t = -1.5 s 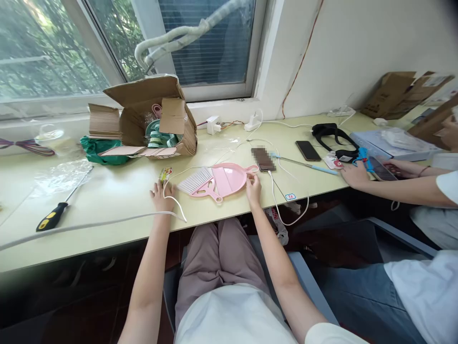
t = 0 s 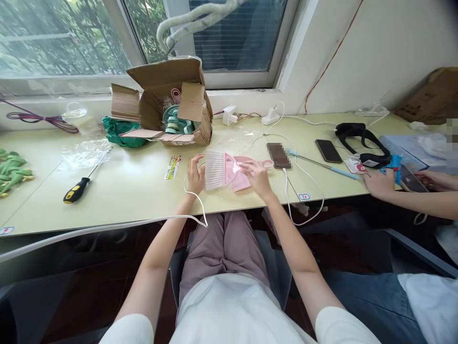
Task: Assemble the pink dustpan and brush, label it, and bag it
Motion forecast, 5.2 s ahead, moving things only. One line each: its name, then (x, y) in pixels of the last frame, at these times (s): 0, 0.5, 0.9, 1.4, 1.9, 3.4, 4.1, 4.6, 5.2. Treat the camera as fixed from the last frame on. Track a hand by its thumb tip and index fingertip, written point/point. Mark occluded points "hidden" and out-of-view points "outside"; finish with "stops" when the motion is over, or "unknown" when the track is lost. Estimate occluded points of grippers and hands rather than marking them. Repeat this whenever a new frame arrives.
pink brush with white bristles: (225, 169) (247, 170) (249, 170) (245, 167) (245, 166) (243, 169) (240, 168) (241, 174) (235, 171)
left hand: (203, 166)/(204, 157) (232, 159)/(230, 153) (254, 175)/(254, 163) (256, 179)/(260, 171) (256, 180)/(259, 171) (255, 179)/(263, 169) (250, 182)/(259, 170) (245, 160)/(244, 151) (238, 163)/(234, 164)
right hand: (241, 169)/(237, 166) (265, 161)/(265, 154) (264, 163)/(265, 157) (264, 165)/(263, 160) (262, 164)/(262, 161) (262, 166)/(264, 166) (256, 168)/(257, 167) (253, 166)/(256, 164) (240, 160)/(242, 155)

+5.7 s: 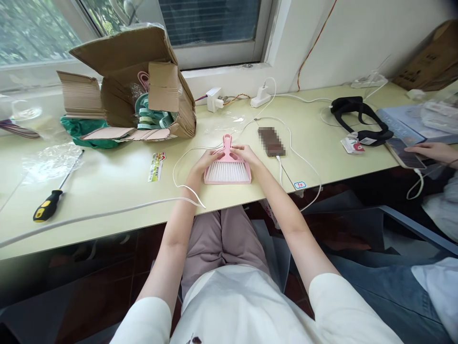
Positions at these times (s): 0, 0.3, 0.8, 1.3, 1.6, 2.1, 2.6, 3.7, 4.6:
yellow-green label card: (156, 166) (156, 166) (156, 166) (156, 166) (156, 166) (156, 166) (156, 166) (151, 191) (217, 200)
right hand: (228, 149)/(229, 148) (226, 151)/(229, 150) (224, 146)/(226, 149) (223, 148)/(227, 150) (226, 153)/(227, 149) (241, 154)/(243, 150) (237, 165)/(252, 155) (239, 181)/(246, 161) (208, 181)/(203, 175)

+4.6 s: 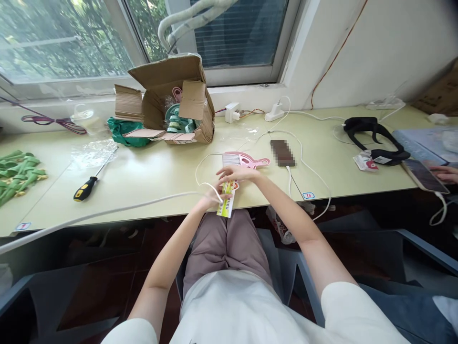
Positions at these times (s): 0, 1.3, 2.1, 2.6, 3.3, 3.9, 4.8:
pink dustpan: (240, 161) (240, 161) (252, 169) (255, 166) (284, 157) stops
pink brush with white bristles: (241, 161) (241, 161) (256, 170) (259, 166) (288, 155) (291, 157) (286, 159)
yellow-green label card: (228, 199) (235, 167) (241, 167) (244, 165) (270, 164) (275, 164) (282, 150)
clear plastic bag: (241, 137) (241, 137) (241, 137) (241, 137) (243, 131) (229, 155) (234, 179)
left hand: (232, 194)/(230, 181) (237, 170)/(234, 164) (243, 178)/(239, 173) (244, 176)/(242, 172) (233, 138)/(231, 134) (235, 127)/(238, 130) (236, 166)/(240, 168)
right hand: (221, 181)/(216, 175) (231, 160)/(233, 151) (241, 159)/(244, 158) (248, 162)/(246, 156) (277, 159)/(274, 153) (281, 159)/(275, 154) (286, 149)/(289, 145)

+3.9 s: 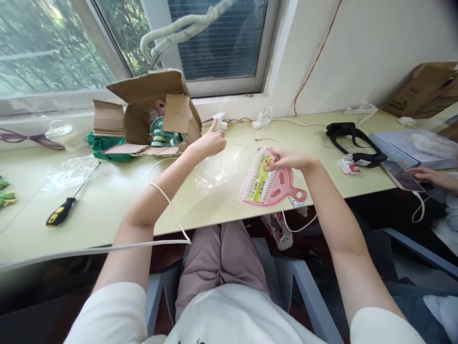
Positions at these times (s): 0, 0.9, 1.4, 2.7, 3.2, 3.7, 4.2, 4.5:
pink dustpan: (268, 182) (272, 170) (259, 154) (245, 168) (258, 155) (281, 133) (281, 160) (283, 179)
pink brush with white bristles: (270, 183) (272, 173) (258, 156) (244, 171) (257, 158) (278, 136) (279, 164) (281, 179)
yellow-green label card: (263, 177) (270, 160) (265, 147) (249, 158) (267, 143) (293, 123) (288, 152) (287, 171)
clear plastic bag: (218, 168) (223, 193) (230, 200) (234, 194) (241, 194) (247, 189) (226, 169) (236, 171)
left hand: (222, 140)/(225, 142) (226, 179)/(230, 181) (228, 180)/(231, 182) (232, 170)/(234, 171) (231, 172)/(233, 172) (229, 175)/(230, 175) (213, 157)/(219, 157) (221, 178)/(229, 179)
right hand: (267, 172)/(262, 167) (273, 159)/(276, 155) (270, 150)/(273, 150) (253, 160)/(255, 158) (270, 148)/(271, 149) (298, 135)/(292, 131) (293, 147)/(301, 144) (289, 167)/(299, 168)

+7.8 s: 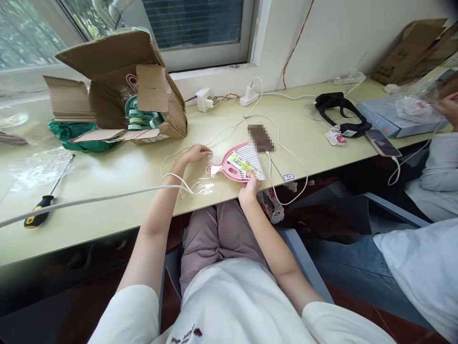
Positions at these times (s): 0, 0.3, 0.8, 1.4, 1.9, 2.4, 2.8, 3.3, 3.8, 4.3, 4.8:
pink dustpan: (240, 163) (238, 164) (241, 162) (247, 173) (254, 148) (247, 130) (234, 144) (228, 151) (223, 163) (228, 151) (226, 142)
pink brush with white bristles: (240, 163) (237, 164) (240, 163) (249, 174) (256, 151) (246, 131) (232, 145) (227, 152) (222, 164) (226, 151) (225, 142)
yellow-green label card: (244, 166) (243, 167) (247, 165) (237, 168) (250, 140) (253, 129) (236, 141) (232, 150) (225, 164) (233, 157) (230, 147)
clear plastic bag: (210, 177) (205, 180) (206, 181) (209, 179) (212, 177) (219, 174) (219, 169) (221, 178) (219, 169) (218, 157) (221, 143)
left hand: (214, 155)/(212, 156) (210, 158)/(211, 158) (206, 164)/(210, 159) (214, 158)/(215, 156) (215, 151)/(212, 151) (216, 147)/(214, 148) (215, 139)/(208, 142) (217, 146)/(209, 148) (217, 143)/(211, 142) (186, 135)/(180, 136) (205, 151)/(203, 151)
right hand: (250, 170)/(254, 167) (248, 170)/(252, 167) (253, 166)/(255, 162) (240, 160)/(236, 153) (254, 137)/(256, 131) (259, 132)/(261, 128) (245, 143)/(247, 138) (241, 149)/(243, 146) (234, 155)/(232, 153) (241, 154)/(241, 151) (241, 150)/(242, 151)

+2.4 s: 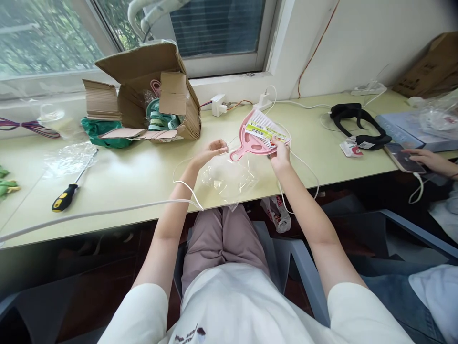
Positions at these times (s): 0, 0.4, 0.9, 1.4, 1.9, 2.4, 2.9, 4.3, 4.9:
pink dustpan: (260, 136) (245, 148) (239, 155) (233, 166) (239, 155) (239, 146) (242, 145) (237, 153) (240, 147)
pink brush with white bristles: (258, 137) (244, 149) (238, 156) (232, 167) (238, 155) (237, 146) (240, 146) (236, 154) (239, 146)
yellow-green label card: (266, 135) (248, 146) (243, 154) (235, 167) (243, 161) (241, 151) (243, 156) (237, 153) (234, 153)
clear plastic bag: (229, 177) (229, 172) (230, 180) (228, 172) (229, 160) (233, 146) (237, 143) (236, 150) (239, 146)
left hand: (228, 150)/(226, 151) (228, 142)/(221, 145) (229, 149)/(220, 151) (229, 146)/(223, 145) (201, 137)/(195, 137) (218, 153)/(216, 154) (221, 154)/(224, 154) (214, 149)/(225, 145) (232, 151)/(229, 149)
right hand: (271, 138)/(274, 134) (257, 148)/(259, 144) (252, 154)/(255, 151) (244, 159)/(243, 157) (251, 158)/(252, 155) (253, 155)/(253, 156) (252, 159)/(254, 158) (246, 157)/(240, 153) (240, 155)/(241, 154)

